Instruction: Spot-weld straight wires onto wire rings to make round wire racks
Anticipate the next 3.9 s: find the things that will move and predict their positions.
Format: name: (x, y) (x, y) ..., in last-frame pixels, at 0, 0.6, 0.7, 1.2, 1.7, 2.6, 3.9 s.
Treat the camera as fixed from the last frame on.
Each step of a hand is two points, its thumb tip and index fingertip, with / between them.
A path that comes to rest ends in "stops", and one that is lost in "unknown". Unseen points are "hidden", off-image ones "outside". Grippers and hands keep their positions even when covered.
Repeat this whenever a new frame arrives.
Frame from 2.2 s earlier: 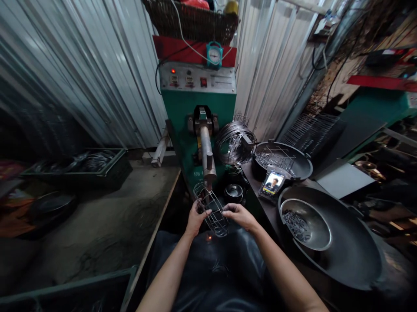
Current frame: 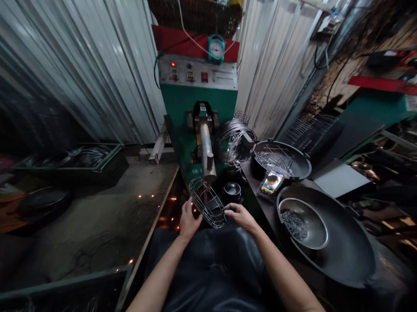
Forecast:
left hand: (202, 212)/(194, 198) (208, 211)/(204, 202) (208, 210)/(203, 200) (206, 210)/(200, 200) (209, 211)/(202, 200) (209, 210)/(200, 199) (208, 204)/(202, 199)
right hand: (224, 212)/(224, 212) (218, 202)/(217, 203) (216, 198)/(214, 199) (222, 208)/(222, 209) (222, 209)/(222, 210) (219, 206)/(220, 206) (218, 205)/(219, 206)

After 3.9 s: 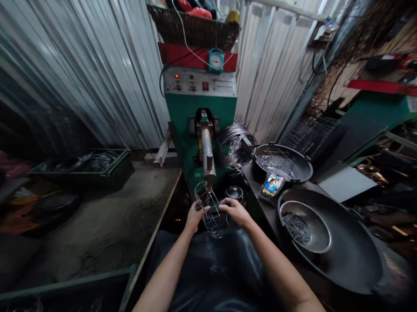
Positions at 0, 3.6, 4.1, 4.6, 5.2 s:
round wire rack: hidden outside outside (69, 288) (224, 257)
left hand: (209, 205)/(203, 201) outside outside outside/(92, 292) (178, 248)/(179, 225)

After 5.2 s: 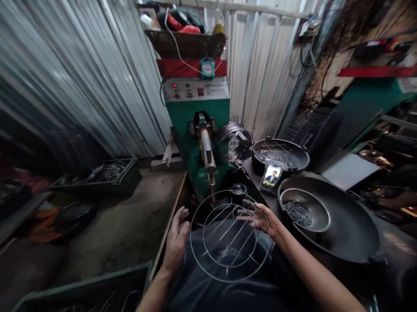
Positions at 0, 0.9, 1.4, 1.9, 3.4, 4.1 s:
round wire rack: (230, 236) hidden hidden (237, 240) (239, 243) (240, 243)
wire ring: hidden hidden hidden (236, 149) (244, 168) (247, 134)
right hand: (253, 203)/(243, 201) (224, 147)/(226, 146) (238, 128)/(236, 129) (247, 171)/(243, 171) (272, 179)/(273, 185) (275, 141)/(269, 137)

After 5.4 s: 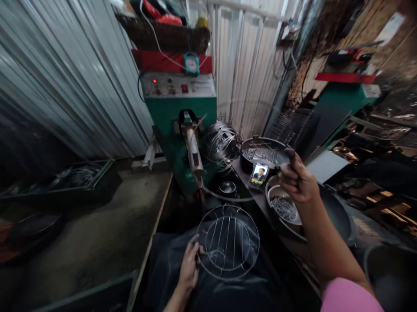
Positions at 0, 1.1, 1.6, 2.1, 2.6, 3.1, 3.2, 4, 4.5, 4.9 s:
round wire rack: (227, 242) (227, 233) (227, 229) (226, 226) (215, 223) (211, 216) (211, 215) (206, 199) (207, 195) (206, 194)
wire ring: (242, 153) (227, 223) (228, 221) (226, 220) hidden hidden hidden hidden hidden hidden
right hand: (288, 158)/(278, 151) (245, 265)/(240, 257) (251, 237)/(249, 235) (238, 237)/(238, 235) (228, 218)/(233, 220) (219, 207)/(224, 209) (218, 204)/(223, 207) (214, 192)/(215, 194) (214, 189)/(216, 191) (213, 188)/(214, 190)

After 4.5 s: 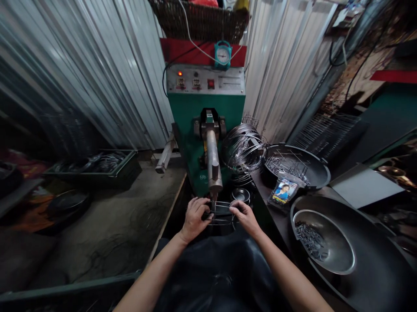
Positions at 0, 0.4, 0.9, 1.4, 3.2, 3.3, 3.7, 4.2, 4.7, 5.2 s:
round wire rack: (221, 213) (220, 211) (220, 212) (223, 213) (212, 234) (211, 235) (215, 237) (219, 237) (210, 243) (211, 246)
left hand: (210, 213)/(208, 213) (209, 210)/(207, 210) (209, 208)/(208, 209) (210, 214)/(210, 206) (231, 253)/(215, 237) (230, 251)/(214, 236) (226, 249)/(210, 237) (233, 254)/(217, 241) (231, 261)/(213, 248) (232, 264)/(215, 253)
right hand: (231, 208)/(232, 210) (229, 206)/(231, 209) (230, 204)/(231, 207) (236, 208)/(237, 207) (259, 262)/(257, 251) (287, 259)/(282, 252) (346, 290)/(344, 289) unknown

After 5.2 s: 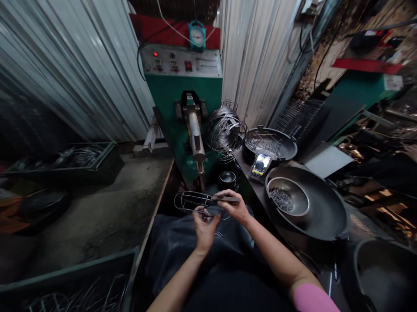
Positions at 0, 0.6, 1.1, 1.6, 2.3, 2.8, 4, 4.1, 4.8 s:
round wire rack: (201, 204) (203, 210) (199, 206) (201, 204) (202, 186) (202, 180) (199, 182) (200, 182) (197, 184)
flat dark metal hand tool: (225, 198) (231, 207) (221, 205) (228, 204) (222, 185) (223, 178) (216, 172) stops
left hand: (218, 213)/(204, 209) (218, 218)/(205, 215) (217, 215)/(204, 211) (214, 212)/(201, 208) (211, 192)/(199, 190) (211, 185)/(201, 183) (198, 182)/(191, 185) (197, 181)/(191, 185) (188, 187)/(187, 188)
right hand: (219, 203)/(217, 197) (225, 211)/(224, 206) (219, 208)/(218, 203) (220, 206)/(222, 204) (217, 186)/(218, 183) (218, 178)/(218, 176) (211, 174)/(210, 172) stops

